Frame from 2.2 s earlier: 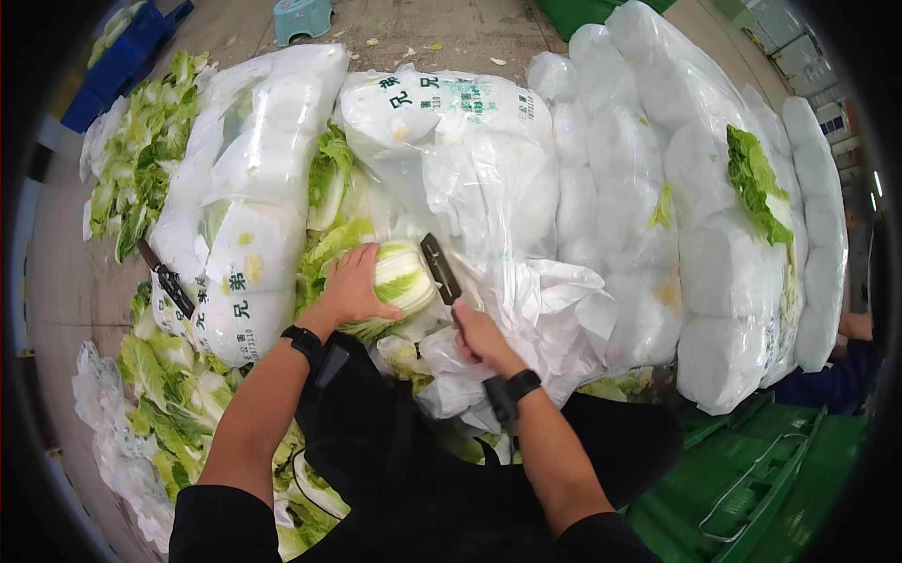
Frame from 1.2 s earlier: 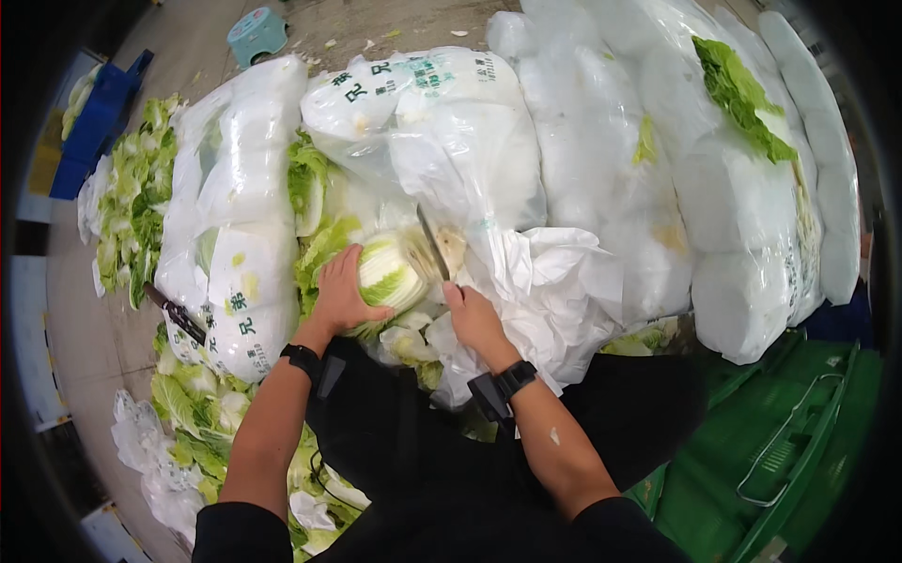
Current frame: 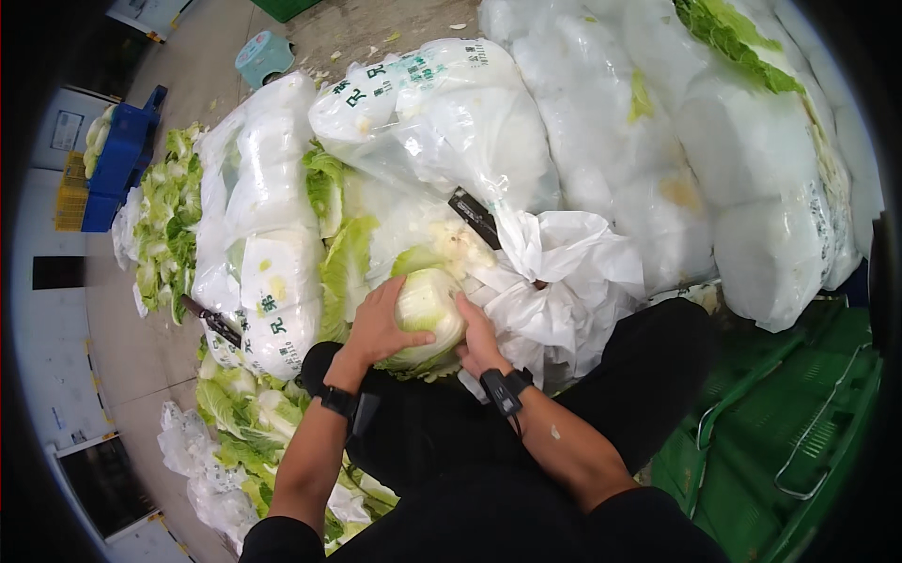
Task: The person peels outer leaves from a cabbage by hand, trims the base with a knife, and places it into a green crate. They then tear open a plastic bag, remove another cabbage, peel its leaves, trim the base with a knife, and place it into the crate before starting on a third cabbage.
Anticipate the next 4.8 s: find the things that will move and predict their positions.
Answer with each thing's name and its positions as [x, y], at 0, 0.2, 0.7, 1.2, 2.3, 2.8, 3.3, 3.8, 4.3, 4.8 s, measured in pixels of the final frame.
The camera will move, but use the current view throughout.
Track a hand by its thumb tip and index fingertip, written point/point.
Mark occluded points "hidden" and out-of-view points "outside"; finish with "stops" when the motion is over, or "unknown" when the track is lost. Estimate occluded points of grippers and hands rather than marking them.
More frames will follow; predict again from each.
trimmed napa cabbage: [426, 310] [402, 304] [396, 390] outside hidden hidden outside [130, 541] [139, 534] [102, 495]
left hand: [431, 339]/[401, 277] [402, 350]/[354, 274] [377, 439]/[339, 348] unknown
right hand: [459, 295]/[443, 294] [426, 335]/[454, 283] [430, 430]/[454, 337] outside unknown

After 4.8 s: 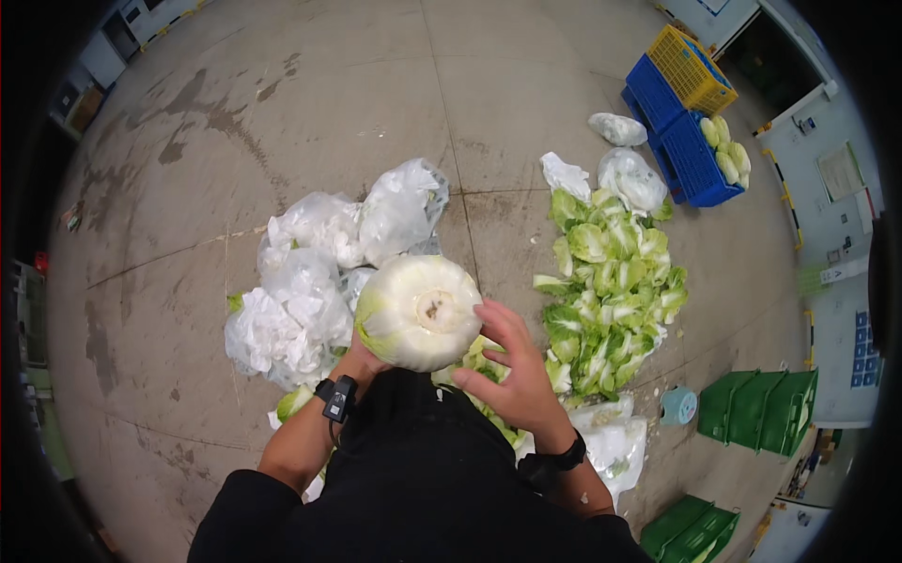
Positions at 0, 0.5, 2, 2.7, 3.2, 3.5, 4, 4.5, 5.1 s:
trimmed napa cabbage: [419, 312] [532, 124] [682, 90] [724, 110] [726, 131] [724, 128] [724, 128] hidden hidden
left hand: [381, 293]/[413, 285] [469, 131]/[496, 142] [661, 87]/[663, 100] [713, 100]/[711, 107] [704, 128]/[712, 129] [685, 116]/[695, 123] [690, 114]/[686, 116] [731, 21]/[732, 12] [727, 33]/[727, 18]
right hand: [457, 376]/[476, 311] [544, 176]/[556, 146] [682, 104]/[689, 124] [724, 119]/[728, 130] [670, 150]/[666, 156] [627, 114]/[619, 117] [598, 85]/[596, 85] [527, 63]/[526, 65] [558, 65]/[559, 66]

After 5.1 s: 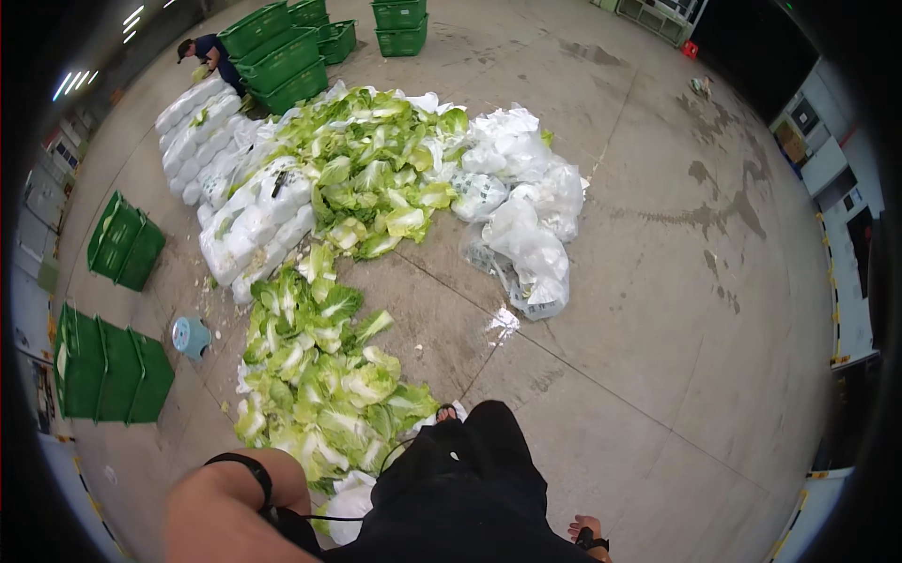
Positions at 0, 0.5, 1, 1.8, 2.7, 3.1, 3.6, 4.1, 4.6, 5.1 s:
right hand: [572, 518]/[570, 521] [555, 351]/[552, 355] [543, 200]/[543, 204] [522, 137]/[524, 147] [483, 47]/[484, 51] [459, 33]/[460, 36] [415, 26]/[415, 28] [366, 34]/[367, 37] [293, 48]/[298, 47] [266, 53]/[267, 55]

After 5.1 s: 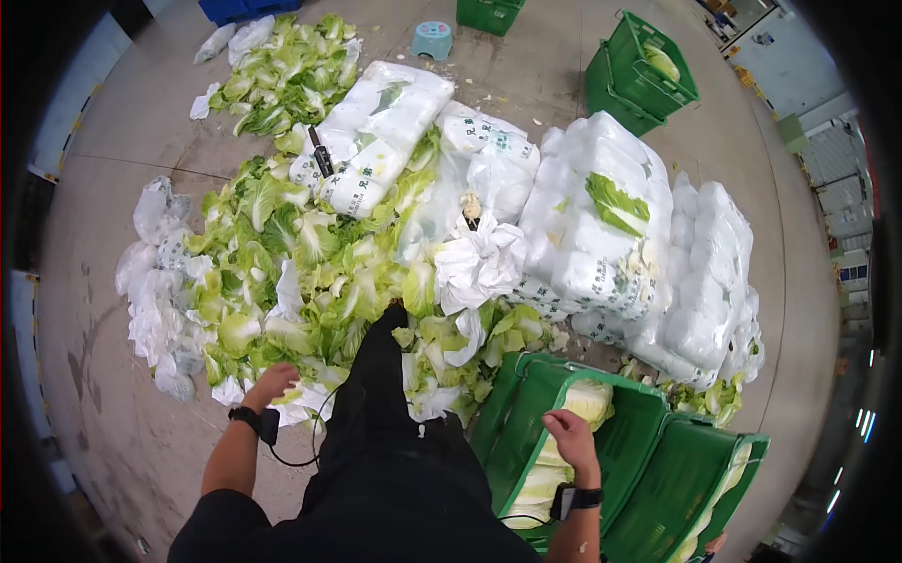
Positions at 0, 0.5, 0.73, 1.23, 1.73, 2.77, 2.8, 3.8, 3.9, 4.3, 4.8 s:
broad knife with dark handle: [471, 221] [471, 221] [476, 231] [473, 233] [639, 254] hidden hidden hidden hidden hidden hidden
clear plastic cabbage bag with green print: [482, 162] [482, 162] [482, 162] [476, 167] [480, 168] [474, 176] [476, 178] [451, 208] [459, 214] [464, 222] [462, 208]
white wrapping sheet: [479, 263] [479, 263] [485, 263] [489, 250] [595, 274] [567, 257] stops
cabbage base trimmings: [471, 205] [471, 205] [471, 205] [468, 210] [638, 220] hidden hidden hidden hidden hidden hidden
left hand: [297, 376]/[298, 375] [401, 300]/[391, 307] [453, 242]/[452, 238] [390, 237]/[386, 230] [456, 203]/[455, 198] [432, 197]/[432, 195] [441, 198]/[439, 193] [408, 170]/[403, 168] [425, 166]/[421, 163] [430, 165]/[427, 163] [443, 167]/[444, 163]
right hand: [547, 420]/[546, 419] [469, 232]/[469, 231] [476, 249]/[484, 243] [481, 253]/[489, 253] [621, 262]/[629, 265] [461, 197]/[462, 202] [462, 199]/[462, 204] [486, 268]/[491, 283] [501, 267]/[499, 280] [424, 245]/[433, 231] [503, 223]/[497, 228]

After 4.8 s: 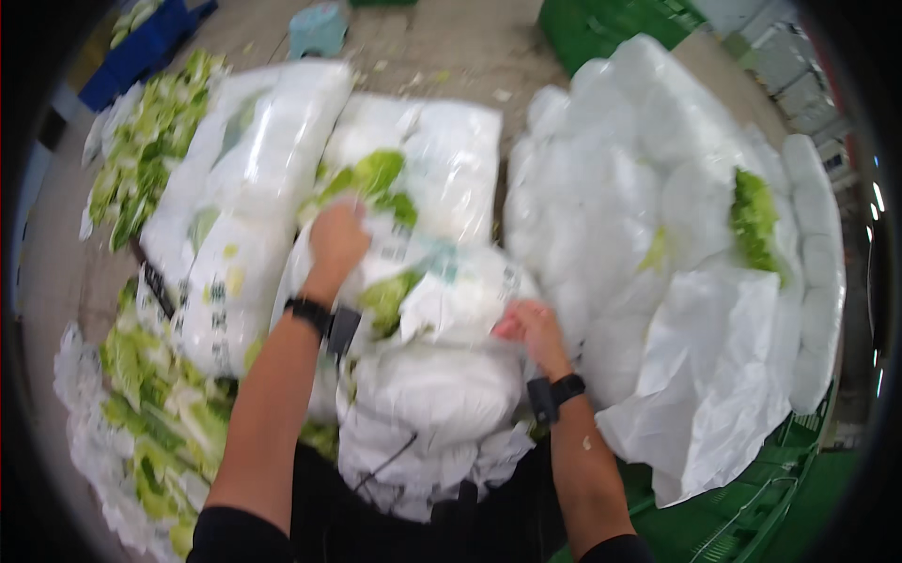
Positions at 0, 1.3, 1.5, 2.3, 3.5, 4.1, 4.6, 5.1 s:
broad knife with dark handle: hidden hidden hidden hidden hidden [777, 299] [826, 359] [498, 414]
leafy napa cabbage: [430, 391] [429, 423] [420, 415] [371, 292] [378, 282] [386, 279] [361, 278] [368, 292]
clear plastic cabbage bag with green print: [423, 310] [507, 362] stops
white wrapping sheet: [700, 380] [700, 380] [700, 380] [700, 380] [700, 380] [700, 380] [741, 416] [546, 339]
white wrapping sheet: [430, 394] [430, 426] [421, 417] [374, 333] [420, 450] stops
left hand: [359, 225]/[358, 214] [420, 497]/[429, 477] [374, 403]/[359, 393] [366, 329]/[373, 290] [354, 301]/[343, 249] [338, 346]/[369, 241] [332, 344]/[331, 243] [356, 348]/[355, 244]
right hand: [514, 303]/[504, 314] [473, 387]/[467, 386] [467, 385]/[451, 388] [435, 346]/[458, 313] [524, 351]/[542, 325] [755, 346]/[755, 355] [775, 432]/[788, 421] [496, 422]/[497, 409]

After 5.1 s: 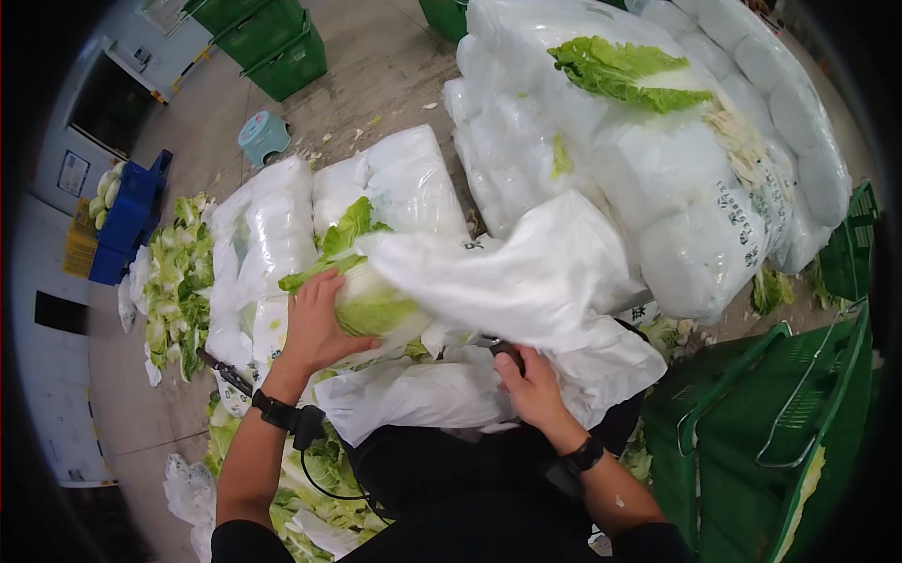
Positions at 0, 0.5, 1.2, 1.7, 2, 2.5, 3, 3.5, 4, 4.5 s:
broad knife with dark handle: [503, 352] [487, 312] [484, 309] [497, 244] [486, 270] [422, 227] [424, 284] [414, 241] [430, 303] [415, 296]
leafy napa cabbage: [364, 298] [362, 306] [363, 319] [364, 313] [363, 308] [361, 306] [368, 299] [357, 307] stops
white wrapping sheet: [514, 274] [521, 260] [458, 248] [502, 229] [500, 239] stops
left hand: [374, 342]/[340, 271] [364, 338]/[318, 280] [370, 354]/[325, 299] [376, 347]/[330, 294] [376, 335]/[333, 285] [370, 325]/[327, 282] [378, 327]/[336, 282] [360, 329]/[321, 284] stops
right hand: [500, 358]/[504, 349] [503, 345]/[497, 337] [493, 296]/[475, 316] [534, 289]/[510, 299] [516, 328]/[517, 322] [439, 320]/[449, 302] [438, 326]/[453, 325] [431, 308]/[439, 303] [444, 322]/[456, 320] [424, 331]/[437, 329]

